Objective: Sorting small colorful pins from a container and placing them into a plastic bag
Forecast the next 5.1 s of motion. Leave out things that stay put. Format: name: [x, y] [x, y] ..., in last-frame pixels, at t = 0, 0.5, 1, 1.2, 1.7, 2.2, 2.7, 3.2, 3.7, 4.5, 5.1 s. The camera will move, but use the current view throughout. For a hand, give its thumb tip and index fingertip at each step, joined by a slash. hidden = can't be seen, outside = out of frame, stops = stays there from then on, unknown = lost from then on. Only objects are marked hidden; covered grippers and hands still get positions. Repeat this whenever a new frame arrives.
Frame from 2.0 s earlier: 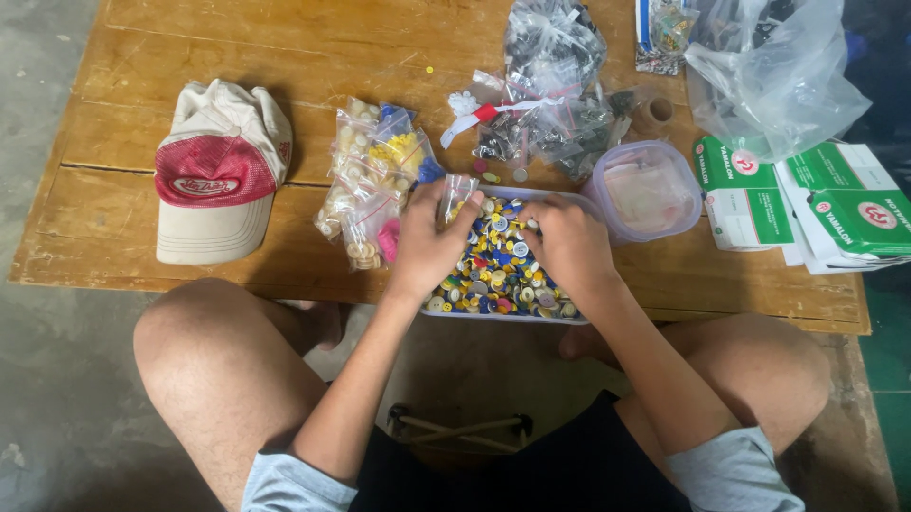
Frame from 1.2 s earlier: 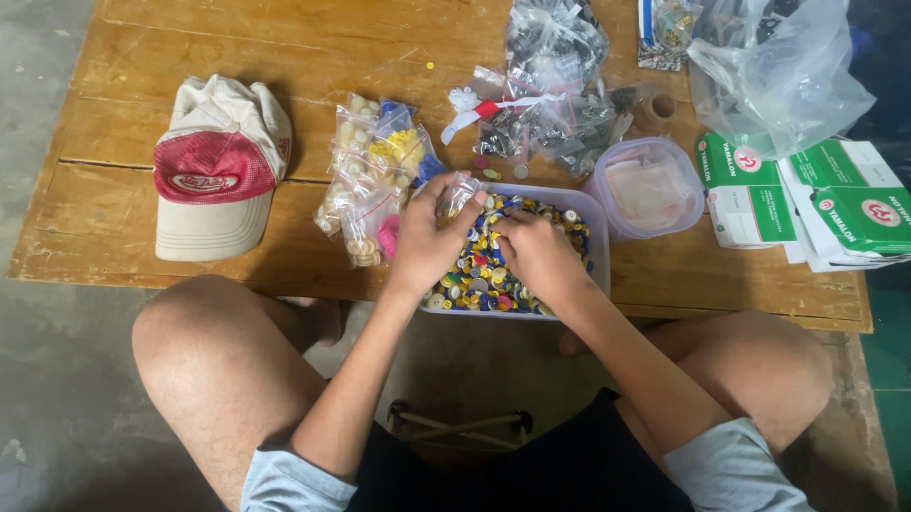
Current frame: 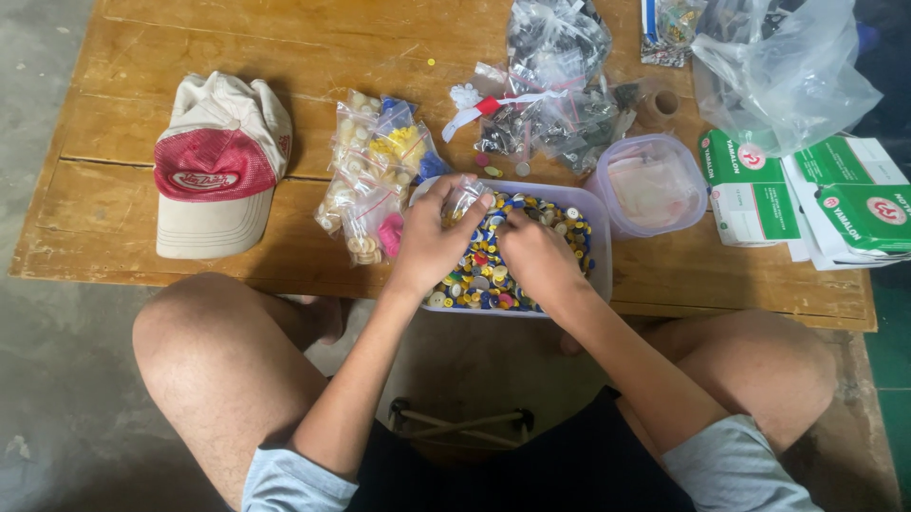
small zip bag of yellow buttons: [461, 201] [469, 208] [466, 213] [469, 213] [468, 212] [474, 219] [460, 213] [447, 186] [435, 167] [456, 184] [458, 185]
left hand: [485, 195]/[477, 178] [488, 205]/[482, 193] [493, 217]/[489, 192] [499, 224]/[489, 187] [495, 221]/[490, 186] [500, 230]/[500, 201] [484, 193]/[478, 176] [456, 187]/[429, 165] [468, 185]/[417, 155] [466, 205]/[450, 179] [476, 209]/[458, 190]
right hand: [505, 243]/[505, 239] [513, 242]/[511, 238] [508, 223]/[501, 215] [509, 218]/[504, 207] [516, 209]/[513, 202] [508, 210]/[495, 206] [520, 208]/[514, 201] [485, 249]/[481, 226] [496, 252]/[494, 246] [479, 267]/[474, 257] [475, 265]/[464, 264]

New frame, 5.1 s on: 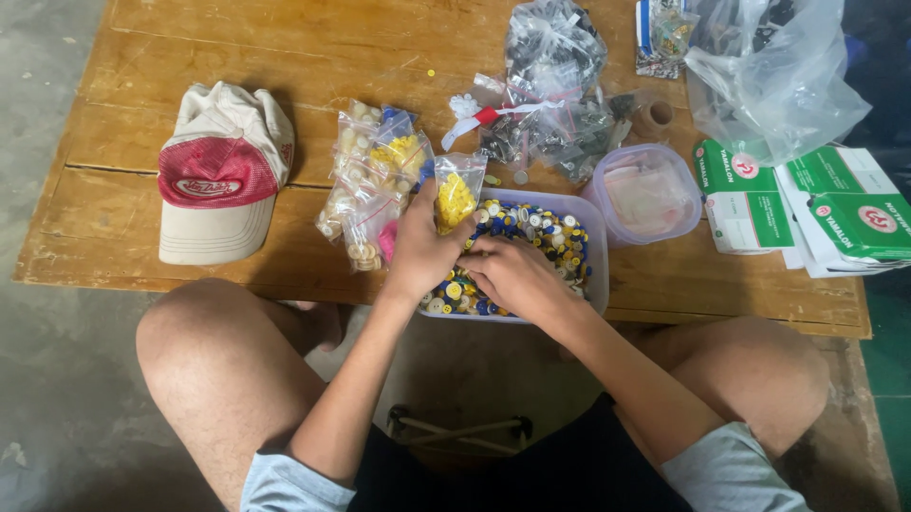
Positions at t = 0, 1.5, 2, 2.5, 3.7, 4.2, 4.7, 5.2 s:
small zip bag of yellow buttons: [457, 193] [458, 200] [463, 203] [469, 213] [464, 203] [453, 198] [480, 223] [480, 229]
small yellow button: hidden [492, 218] [495, 222] [502, 224] [504, 218] [503, 215] [525, 198] [509, 212]
left hand: [474, 216]/[457, 198] [488, 223]/[478, 192] [491, 230]/[484, 193] [494, 239]/[485, 198] [494, 225]/[493, 209] [487, 219]/[480, 206] [497, 244]/[490, 217] [498, 255]/[493, 220]
right hand: [473, 272]/[463, 271] [500, 230]/[497, 212] [502, 229]/[500, 213] [505, 237]/[506, 217] [506, 231]/[510, 215] [506, 227]/[511, 213] [524, 211]/[527, 198] [508, 223]/[504, 206]

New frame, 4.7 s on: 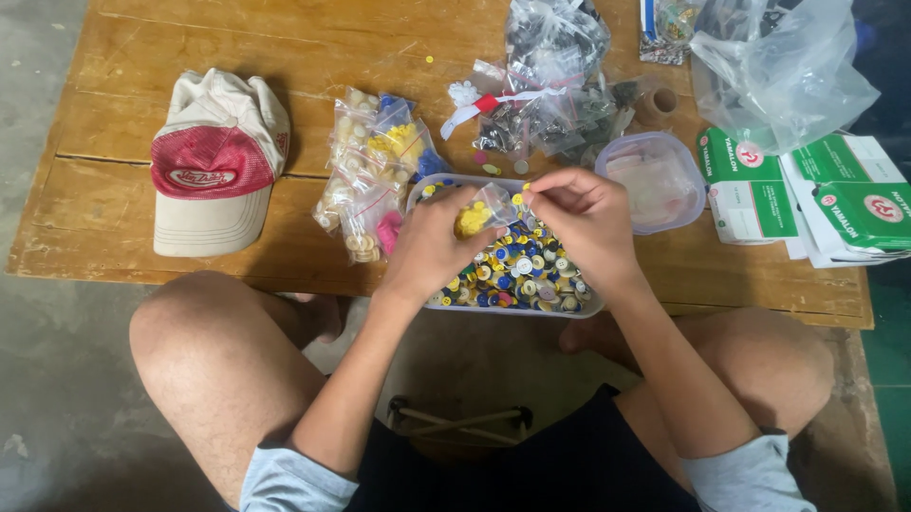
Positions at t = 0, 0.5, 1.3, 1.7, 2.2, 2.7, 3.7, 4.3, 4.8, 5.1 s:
small zip bag of yellow buttons: [481, 213] [481, 219] [476, 206] [437, 181] [440, 183] [443, 184] [448, 188] [451, 192] [456, 198] [459, 200]
small yellow button: [527, 188] [511, 202] hidden hidden hidden hidden hidden hidden hidden hidden
left hand: [499, 235]/[491, 207] [499, 246]/[495, 210] [495, 220]/[487, 193] [448, 167]/[428, 165] [439, 162]/[442, 159] [455, 181]/[445, 170] [464, 188]/[449, 166] [468, 194]/[452, 169] [469, 199]/[462, 174] [469, 202]/[463, 178]
right hand: [526, 201]/[529, 187] [510, 213]/[506, 196] [539, 191]/[522, 157] [518, 244]/[532, 223] [511, 230]/[483, 208] [464, 277]/[446, 261] [473, 258]/[476, 255] [481, 251]/[478, 242] [477, 258]/[476, 249] [472, 263]/[473, 251]

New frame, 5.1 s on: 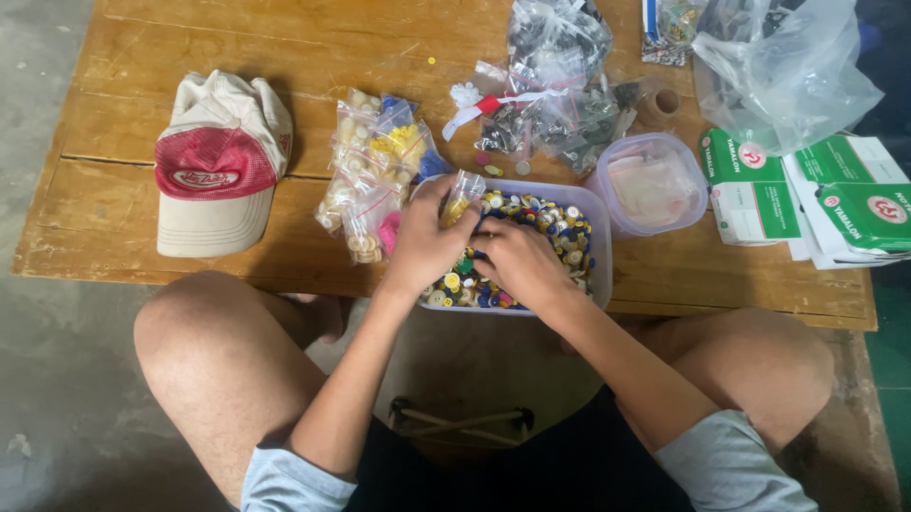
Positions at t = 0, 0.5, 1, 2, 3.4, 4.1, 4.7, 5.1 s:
small zip bag of yellow buttons: [460, 201] [460, 201] [460, 203] [458, 199] [465, 207] [481, 217] [435, 186] [433, 192]
left hand: [470, 202]/[465, 179] [471, 204]/[467, 184] [482, 214]/[474, 191] [479, 208]/[481, 184] [483, 221]/[493, 196] [485, 242]/[493, 214] [455, 176]/[436, 167] [427, 159]/[451, 174]
right hand: [473, 263]/[474, 252] [474, 251]/[477, 249] [504, 215]/[493, 203] [500, 212]/[492, 196] [508, 212]/[501, 200] [518, 207]/[498, 187] [525, 246]/[545, 238] [523, 226]/[494, 207]

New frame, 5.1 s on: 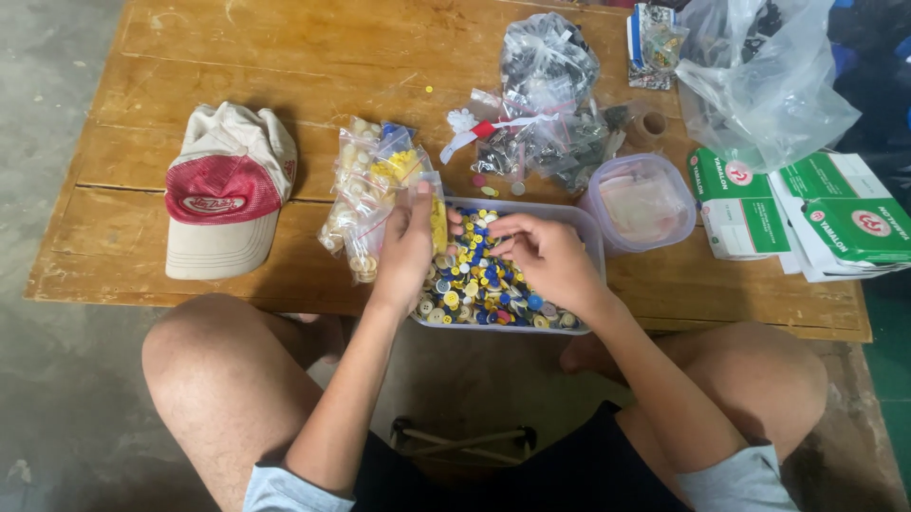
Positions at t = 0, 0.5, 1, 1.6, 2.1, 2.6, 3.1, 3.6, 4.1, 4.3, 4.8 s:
left hand: [425, 183]/[447, 197] [448, 190]/[436, 188] [448, 187]/[445, 188] [443, 189]/[443, 187] [455, 188]/[444, 188] [451, 194]/[442, 195] [473, 196]/[445, 183] [466, 199]/[443, 189] [456, 194]/[448, 186] [462, 199]/[452, 191] [468, 198]/[455, 194]
right hand: [518, 245]/[489, 227] [510, 275]/[540, 261] [468, 279]/[509, 249] [508, 250]/[513, 233] [494, 240]/[487, 230] [504, 207]/[492, 224] [460, 297]/[458, 264] [532, 282]/[526, 271] [508, 305]/[501, 305] [495, 297]/[493, 289] [510, 248]/[506, 249]

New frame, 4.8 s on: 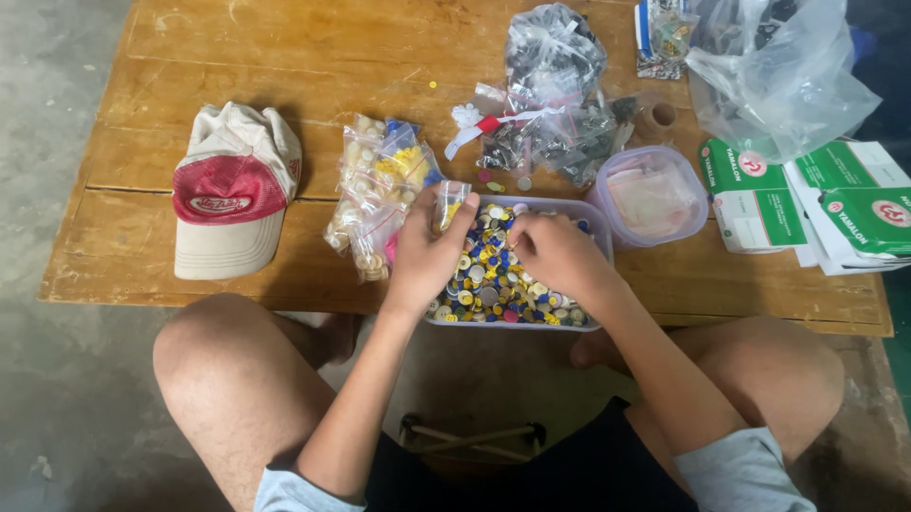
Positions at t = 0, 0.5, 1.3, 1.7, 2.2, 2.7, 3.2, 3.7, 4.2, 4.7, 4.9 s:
small zip bag of yellow buttons: [451, 206] [456, 210] [450, 206] [451, 208] [451, 208] [452, 210] [459, 222] stops
left hand: [473, 194]/[460, 190] [467, 193]/[468, 194] [462, 190]/[463, 188] [465, 194]/[463, 191] [468, 194]/[458, 189] [472, 196]/[463, 192] [479, 225]/[459, 198] [483, 241]/[465, 211] [486, 244]/[466, 215] [484, 235]/[461, 214] [486, 231]/[461, 212]
right hand: [516, 244]/[512, 245] [501, 257]/[493, 252] [514, 254]/[505, 246] [495, 258]/[493, 245] [489, 250]/[480, 240] [474, 269]/[476, 254] [496, 233]/[488, 235] [500, 222]/[495, 221] [504, 221]/[499, 216] [495, 222]/[488, 216] [504, 220]/[496, 212]

